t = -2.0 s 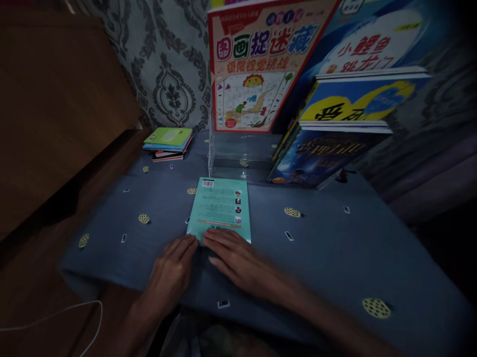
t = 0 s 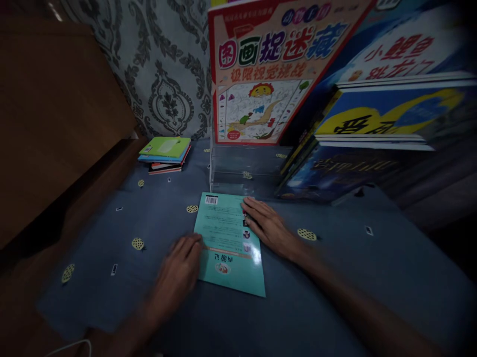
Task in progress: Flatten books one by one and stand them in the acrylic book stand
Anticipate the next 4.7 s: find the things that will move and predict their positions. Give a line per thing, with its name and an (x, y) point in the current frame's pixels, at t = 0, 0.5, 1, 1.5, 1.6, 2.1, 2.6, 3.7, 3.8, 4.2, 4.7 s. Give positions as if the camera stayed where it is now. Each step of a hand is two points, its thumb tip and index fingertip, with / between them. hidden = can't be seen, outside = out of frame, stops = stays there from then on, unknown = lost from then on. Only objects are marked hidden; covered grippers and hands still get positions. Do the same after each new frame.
left hand: (193, 254)/(206, 247) (209, 209)/(213, 199) (226, 208)/(231, 201) (239, 208)/(245, 200) (239, 208)/(245, 200) (238, 209)/(245, 201) (240, 209)/(245, 202) stops
right hand: (245, 220)/(237, 203) (247, 218)/(242, 202) (248, 217)/(243, 203) (249, 217)/(244, 203) (249, 217)/(244, 203) (250, 222)/(244, 206) (252, 235)/(245, 215) (255, 243)/(246, 224) stops

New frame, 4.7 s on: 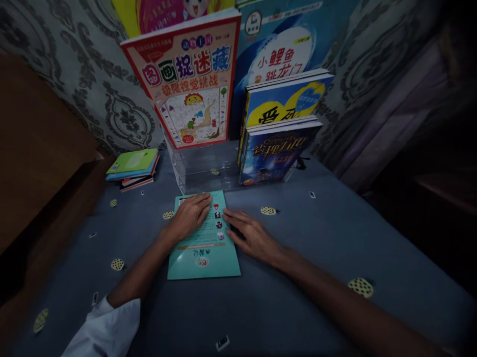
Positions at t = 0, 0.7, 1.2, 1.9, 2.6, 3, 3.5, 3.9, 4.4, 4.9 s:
left hand: (210, 207)/(215, 199) (212, 237)/(217, 226) (214, 282)/(222, 264) (213, 293)/(219, 271) (214, 292)/(218, 270) (198, 216)/(199, 205) (201, 257)/(207, 239) (201, 305)/(210, 279) (177, 218)/(184, 209) (175, 212)/(183, 206)
right hand: (226, 230)/(216, 216) (226, 230)/(216, 217) (226, 230)/(217, 218) (226, 241)/(216, 227) (240, 285)/(222, 271) stops

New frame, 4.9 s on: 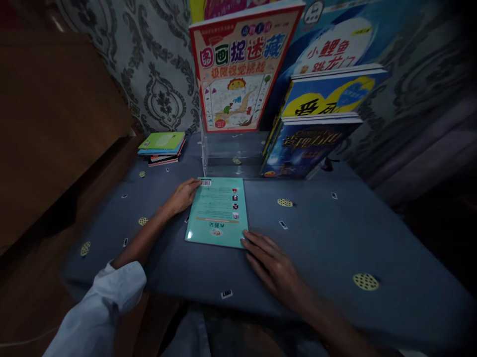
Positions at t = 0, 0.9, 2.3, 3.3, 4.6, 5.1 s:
left hand: (198, 188)/(204, 185) (182, 244)/(195, 229) (224, 263)/(240, 247) (244, 235)/(255, 229) (224, 190)/(229, 184) (230, 204)/(238, 197)
right hand: (250, 254)/(236, 238) (249, 255)/(235, 239) (259, 250)/(244, 233) (263, 248)/(256, 225) (263, 249)/(253, 227) (262, 249)/(250, 229)

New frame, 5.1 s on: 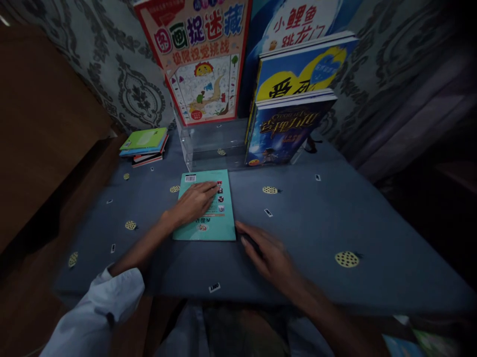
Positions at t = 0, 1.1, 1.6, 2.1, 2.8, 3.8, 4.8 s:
teal Journey to the West paperback book: (204, 203) (204, 203) (204, 203) (204, 203) (204, 203) (205, 205) (215, 254)
left hand: (214, 198)/(222, 190) (209, 219)/(223, 211) (188, 186)/(194, 180) (184, 222)/(195, 212) (182, 247)/(195, 228) (193, 198)/(194, 184) (197, 224)/(198, 205)
right hand: (244, 240)/(231, 222) (240, 243)/(224, 234) (240, 243)/(225, 233) (239, 244)/(225, 236) (180, 262)/(180, 224) (208, 200)/(207, 181) (237, 275)/(222, 234)

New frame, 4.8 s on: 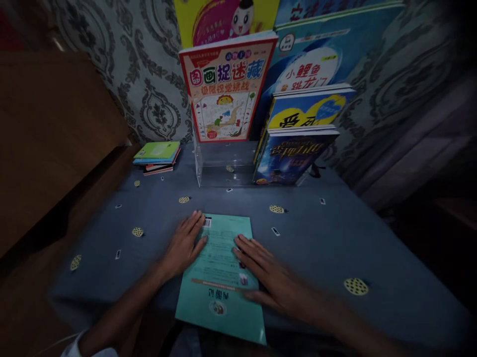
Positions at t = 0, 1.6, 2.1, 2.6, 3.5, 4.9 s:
teal Journey to the West paperback book: (223, 269) (225, 199) (225, 189) (225, 194) (222, 178) (225, 73)
left hand: (205, 236)/(207, 217) (196, 177)/(206, 179) (203, 168)/(206, 173) unknown
right hand: (245, 294)/(231, 249) (257, 175)/(236, 183) (255, 167)/(240, 177) (254, 174)/(240, 180) (250, 157)/(245, 175) (275, 53)/(266, 48)

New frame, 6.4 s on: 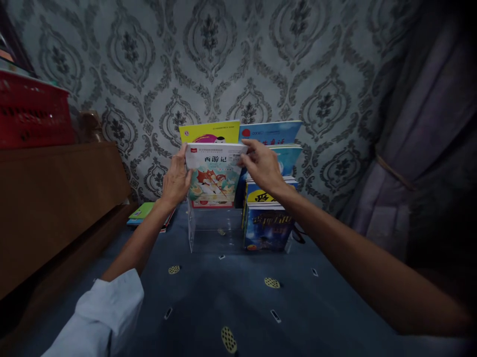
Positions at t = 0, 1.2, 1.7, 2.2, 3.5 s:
left hand: (193, 170)/(186, 145) (190, 172)/(191, 167) (191, 172)/(192, 176) stops
right hand: (243, 157)/(238, 143) (235, 173)/(228, 155) (227, 186)/(230, 170) (225, 191)/(231, 176) (218, 248)/(219, 226)

